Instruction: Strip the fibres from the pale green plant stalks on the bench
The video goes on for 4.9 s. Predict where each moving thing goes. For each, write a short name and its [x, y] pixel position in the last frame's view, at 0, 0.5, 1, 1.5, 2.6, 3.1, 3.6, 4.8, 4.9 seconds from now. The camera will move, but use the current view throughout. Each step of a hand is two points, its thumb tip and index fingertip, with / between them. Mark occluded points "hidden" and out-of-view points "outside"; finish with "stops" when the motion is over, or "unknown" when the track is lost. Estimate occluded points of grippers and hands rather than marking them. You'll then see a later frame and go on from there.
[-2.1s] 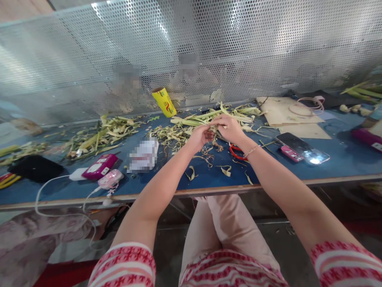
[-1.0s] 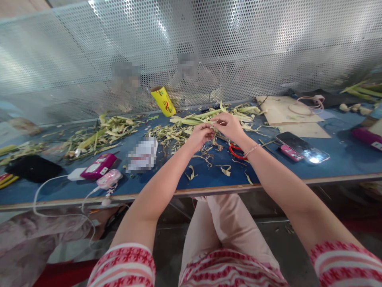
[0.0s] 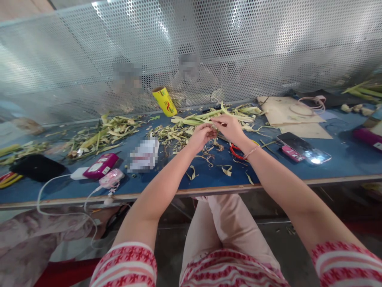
left hand: [214, 130]/[213, 128] [216, 125]/[212, 126] [213, 122]/[207, 123] [218, 125]/[212, 123] [215, 124]/[215, 128] [210, 118]/[208, 130] [205, 117]/[203, 129] [204, 115]/[201, 126] [203, 115]/[201, 126]
right hand: [214, 123]/[208, 122] [219, 113]/[210, 119] [218, 114]/[217, 128] [216, 114]/[217, 123] [222, 112]/[224, 121] [212, 120]/[213, 127] [214, 116]/[214, 124] [227, 109]/[225, 116] [226, 109]/[224, 116]

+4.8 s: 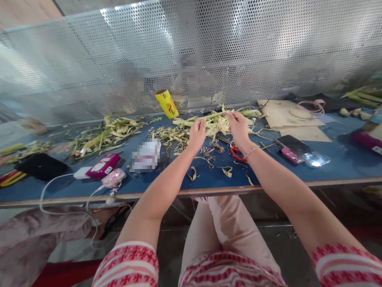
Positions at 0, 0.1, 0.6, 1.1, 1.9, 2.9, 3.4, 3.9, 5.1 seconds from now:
small pale green stalk piece: [214, 126] [214, 126] [214, 125] [208, 128] [208, 132] [214, 128] [211, 127] [210, 130] [208, 131]
left hand: [206, 117]/[203, 128] [205, 117]/[203, 127] [207, 119]/[203, 128] [204, 116]/[202, 127] [204, 117]/[203, 127] [211, 122]/[213, 122] [210, 122]/[211, 127] [207, 119]/[207, 124] [203, 120]/[203, 123]
right hand: [228, 112]/[226, 118] [227, 112]/[225, 119] [227, 109]/[223, 117] [214, 123]/[213, 127] [214, 125]/[214, 133] [214, 119]/[218, 126] [213, 124]/[214, 133] [211, 125]/[213, 127] [208, 126]/[213, 130]

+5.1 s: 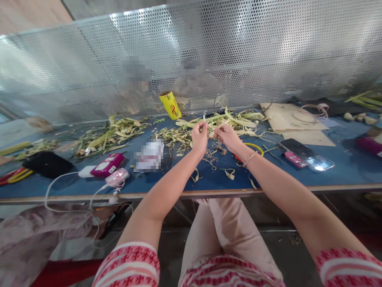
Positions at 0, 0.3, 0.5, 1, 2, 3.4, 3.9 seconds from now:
small pale green stalk piece: [211, 133] [211, 133] [210, 133] [210, 133] [211, 132] [217, 129] [218, 130]
right hand: [212, 128]/[216, 132] [211, 129]/[216, 131] [211, 128]/[216, 132] [211, 130]/[216, 133] [211, 132]/[216, 132] [217, 121]/[221, 127] [217, 121]/[223, 126]

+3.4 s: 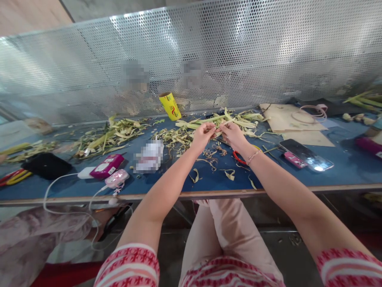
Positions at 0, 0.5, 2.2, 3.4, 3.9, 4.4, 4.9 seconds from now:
right hand: [217, 122]/[221, 128] [217, 122]/[223, 126] [216, 129]/[220, 131] [219, 132]/[218, 134] [221, 131]/[218, 133] [223, 127]/[217, 127] [223, 126]/[218, 127]

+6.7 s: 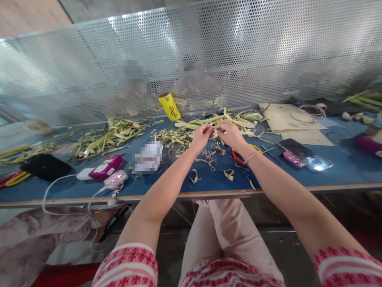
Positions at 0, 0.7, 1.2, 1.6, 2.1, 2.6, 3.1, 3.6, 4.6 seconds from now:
left hand: [215, 126]/[213, 132] [217, 132]/[215, 134] [212, 126]/[208, 132] [214, 132]/[212, 136] [217, 136]/[215, 139] [217, 136]/[219, 138] [215, 134]/[218, 139] [217, 132]/[217, 137] [219, 134]/[221, 138]

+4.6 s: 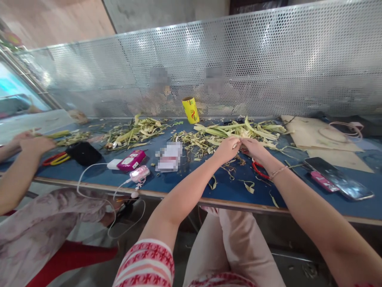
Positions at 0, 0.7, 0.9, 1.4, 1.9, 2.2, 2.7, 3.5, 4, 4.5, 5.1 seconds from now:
right hand: [237, 137]/[240, 145] [239, 137]/[240, 141] [238, 140]/[239, 143] [239, 140]/[240, 139] [241, 140]/[234, 139] [239, 139]/[232, 137] [238, 139]/[237, 136] [237, 141]/[236, 138] [235, 141]/[236, 138] [236, 141]/[235, 138] [239, 139]/[237, 135]

